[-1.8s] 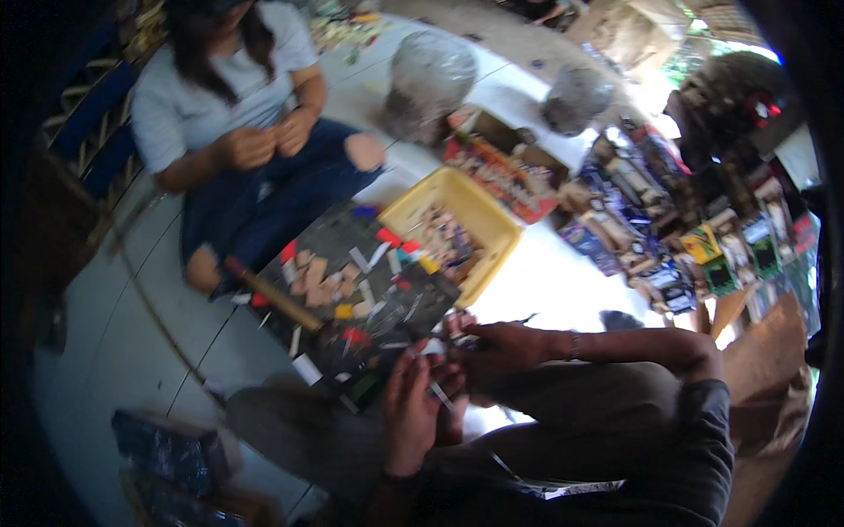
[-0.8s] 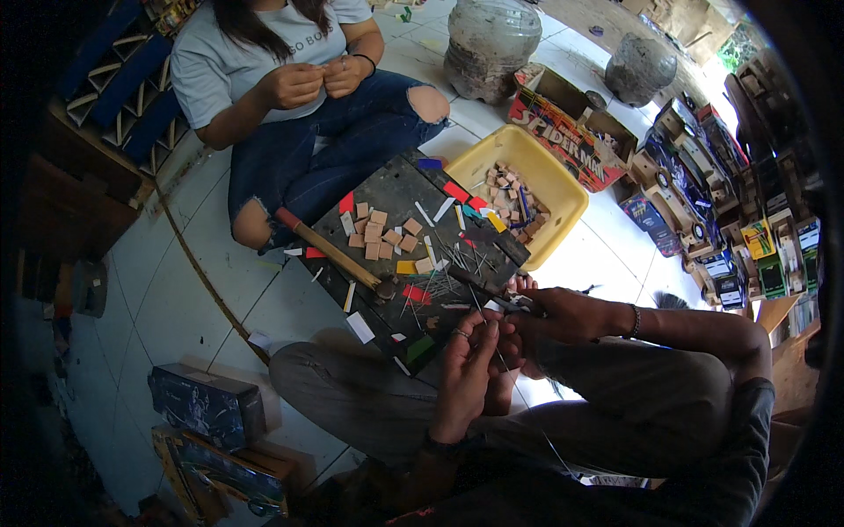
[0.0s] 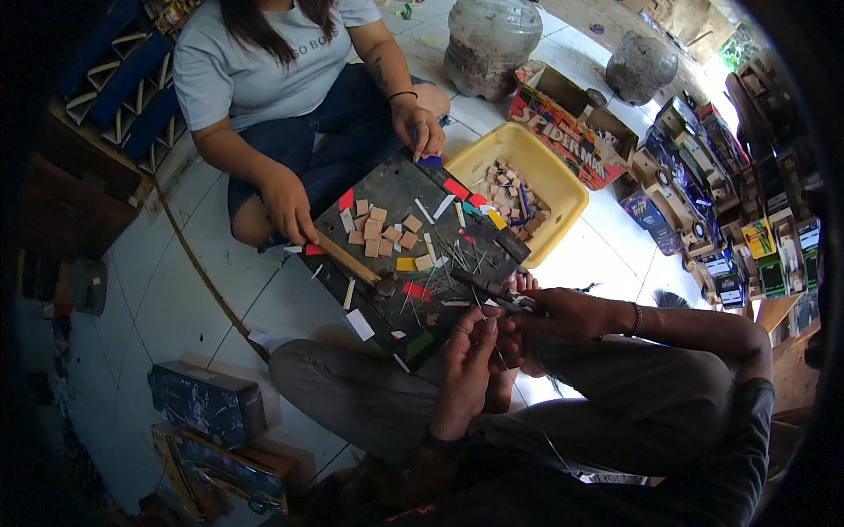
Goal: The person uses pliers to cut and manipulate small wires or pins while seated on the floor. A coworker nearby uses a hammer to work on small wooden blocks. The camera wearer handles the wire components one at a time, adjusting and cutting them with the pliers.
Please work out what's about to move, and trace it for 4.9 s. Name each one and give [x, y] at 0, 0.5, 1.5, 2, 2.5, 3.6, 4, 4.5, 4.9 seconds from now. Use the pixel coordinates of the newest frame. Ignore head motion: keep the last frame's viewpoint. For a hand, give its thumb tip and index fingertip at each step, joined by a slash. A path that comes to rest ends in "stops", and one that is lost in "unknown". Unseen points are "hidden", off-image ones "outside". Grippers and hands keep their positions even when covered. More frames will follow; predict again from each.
metal cutting pliers: [504, 298] [504, 300] [466, 304] [503, 308] [505, 308] [498, 323] [497, 328] [500, 329] [503, 333]
long thin metal wire: [525, 402] [526, 400] [511, 408] [520, 409] [520, 410] [531, 424] stops
left hand: [493, 323]/[498, 311] [493, 323]/[497, 312] [451, 327]/[469, 324] [461, 316]/[478, 319] [463, 315]/[480, 315] [492, 364]/[498, 351] stops
right hand: [524, 323]/[516, 306] [521, 327]/[522, 311] [480, 327]/[486, 316] [525, 335]/[519, 320] [525, 333]/[526, 320] [520, 346]/[512, 336] [519, 353]/[517, 341] [521, 353]/[519, 341] [523, 355]/[522, 345]

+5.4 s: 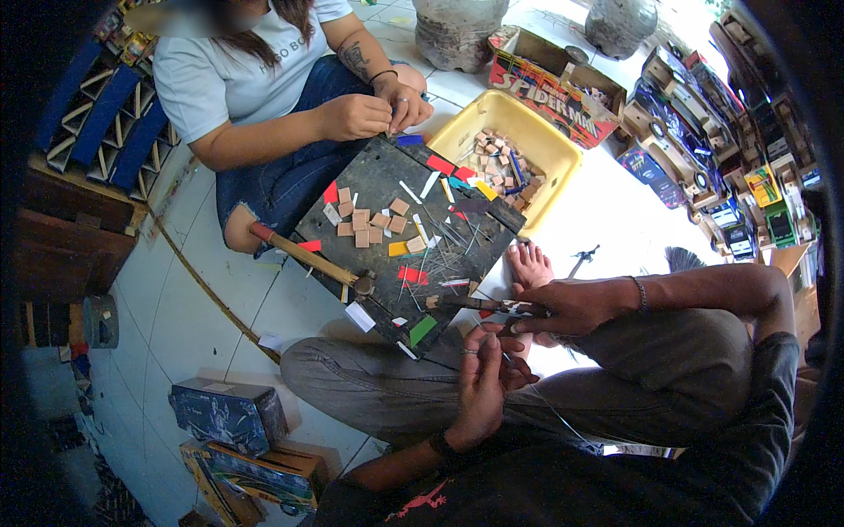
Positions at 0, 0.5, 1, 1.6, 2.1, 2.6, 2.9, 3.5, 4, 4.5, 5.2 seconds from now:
metal cutting pliers: [498, 307] [483, 307] [501, 295] [519, 300] [515, 302] [491, 285] [488, 293] [481, 294] [478, 297] [471, 297] [500, 308]
long thin metal wire: [538, 397] [534, 397] [533, 395] [540, 397] [537, 392] [534, 389] [525, 384] [525, 387] [520, 383] [518, 381] [520, 387]
left hand: [491, 339]/[501, 327] [479, 335]/[486, 323] [484, 336]/[493, 325] [489, 335]/[496, 322] [501, 351]/[515, 338] [500, 360]/[513, 346] [483, 342]/[495, 330] [477, 335]/[489, 326] [476, 336]/[488, 324] [475, 336]/[485, 328] [478, 340]/[489, 332]
right hand: [526, 330]/[520, 309] [502, 331]/[505, 313] [518, 317]/[517, 306] [542, 323]/[538, 312] [536, 321]/[532, 306] [515, 308]/[524, 297] [511, 316]/[515, 307] [499, 318]/[502, 303] [495, 330]/[500, 316] [493, 320]/[500, 294] [518, 330]/[510, 311]

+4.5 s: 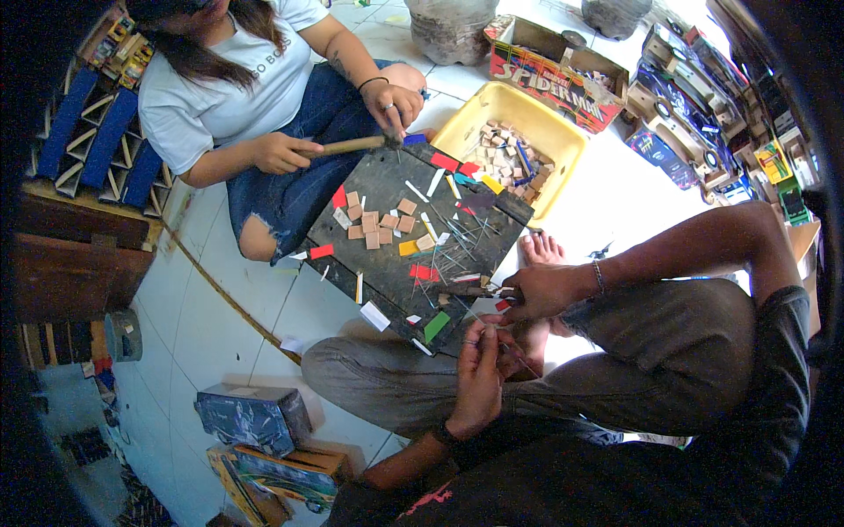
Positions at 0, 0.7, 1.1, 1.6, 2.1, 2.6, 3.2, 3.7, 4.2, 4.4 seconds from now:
metal cutting pliers: [485, 291] [513, 301] [525, 277] [623, 139] [704, 148] [737, 263] [700, 236] [646, 141] [544, 185] [517, 198]
long thin metal wire: [533, 373] [536, 379] [571, 398] hidden hidden hidden [450, 226] [290, 223] [369, 335] [377, 375]
left hand: [489, 329]/[499, 321] [492, 334]/[502, 325] [520, 345]/[531, 339] [708, 427]/[717, 401] [776, 261]/[775, 239] outside unknown
right hand: [507, 312]/[514, 286] [531, 322]/[524, 303] [546, 309]/[536, 290] [579, 201]/[580, 178] [592, 216]/[600, 197] [730, 268]/[717, 272] [695, 247]/[686, 249] [657, 171]/[645, 173] [565, 214]/[558, 216] [525, 229]/[531, 236]

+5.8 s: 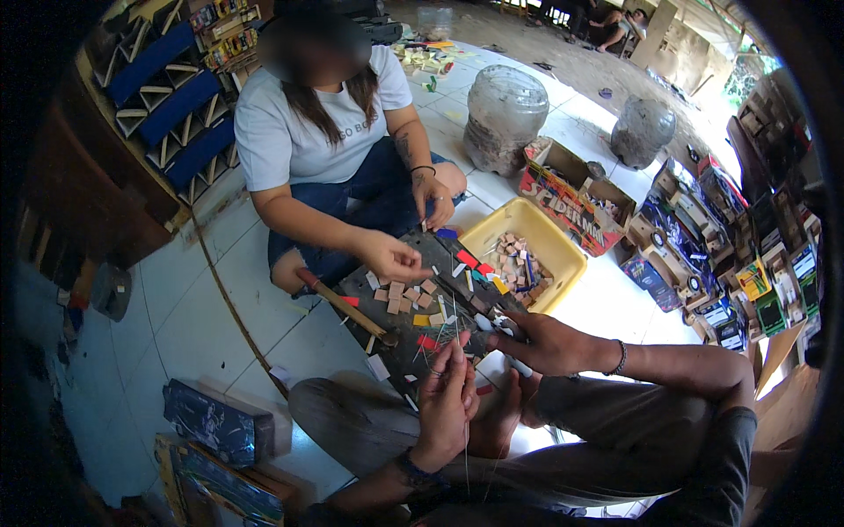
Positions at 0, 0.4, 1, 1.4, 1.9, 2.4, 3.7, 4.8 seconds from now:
metal cutting pliers: [493, 324] [482, 330] [475, 351] [474, 361] [469, 362] [470, 358] [468, 364] [463, 367]
long thin metal wire: [466, 441] [454, 453] [456, 472] [456, 481] [454, 487] [443, 489] stops
left hand: [453, 353]/[463, 334] [449, 363]/[455, 344] [449, 377]/[454, 359] [453, 387]/[456, 372] [450, 389]/[453, 374] [437, 389]/[444, 375] [430, 367]/[434, 361] [436, 369]/[440, 363]
right hand: [495, 344]/[494, 317] [489, 350]/[493, 333] [480, 370]/[489, 359] [471, 385]/[487, 383] [468, 386]/[493, 383] [470, 375]/[487, 377] [468, 379]/[487, 393] [463, 386]/[475, 383]

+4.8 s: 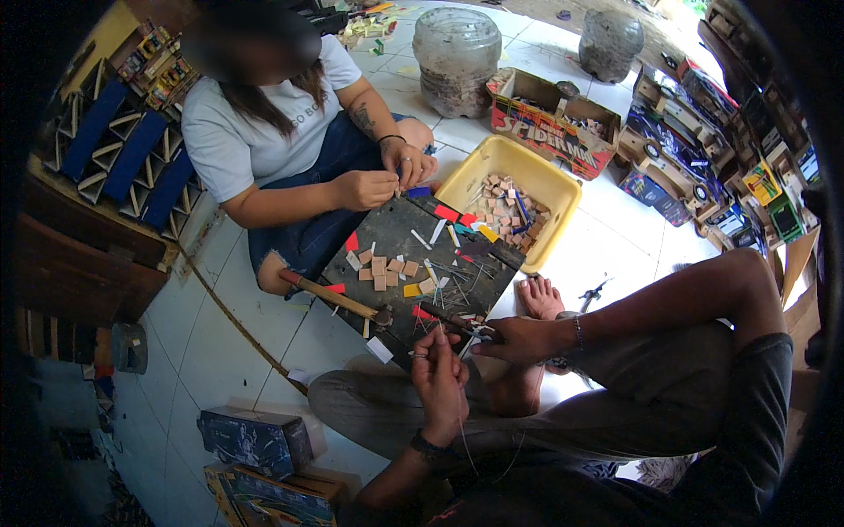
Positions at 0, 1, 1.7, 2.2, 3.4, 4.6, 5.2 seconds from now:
long thin metal wire: [471, 464] [456, 454] [450, 452] [455, 455] [464, 452] [454, 447] [453, 451]
left hand: [439, 339]/[442, 332] [418, 332]/[420, 324] [422, 331]/[425, 320] [432, 343]/[439, 328] [437, 341]/[443, 334] [425, 345]/[433, 338] [418, 336]/[424, 328]

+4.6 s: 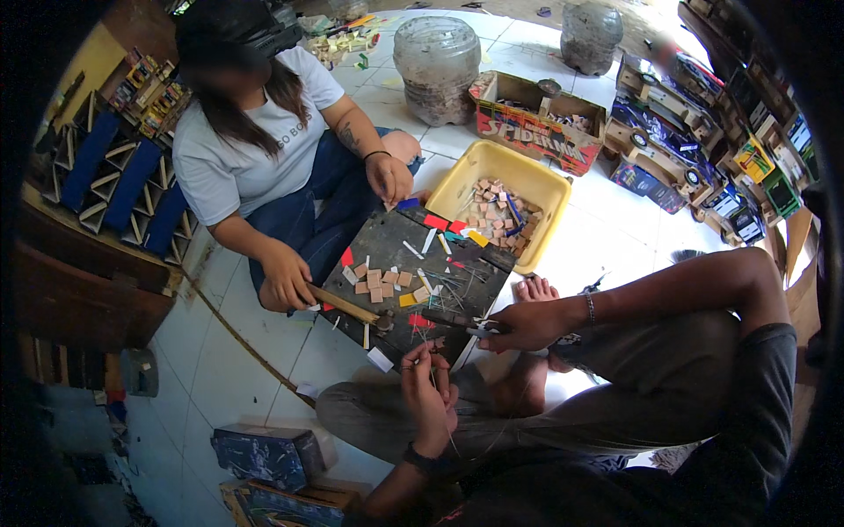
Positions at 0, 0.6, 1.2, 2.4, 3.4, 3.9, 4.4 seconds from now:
long thin metal wire: [458, 451] [456, 454] [454, 453] [476, 434] [489, 433] [478, 436] [462, 426]
left hand: [423, 353]/[431, 346] [415, 344]/[421, 336] [418, 346]/[428, 336] [439, 352]/[445, 342] [447, 353]/[452, 345] [436, 359]/[445, 350] [413, 351]/[418, 341]
right hand: [479, 348]/[497, 341] [476, 356]/[477, 344] [476, 344]/[487, 328] [478, 355]/[479, 338] [470, 355]/[502, 349] [471, 345]/[489, 346] [483, 354]/[496, 355]

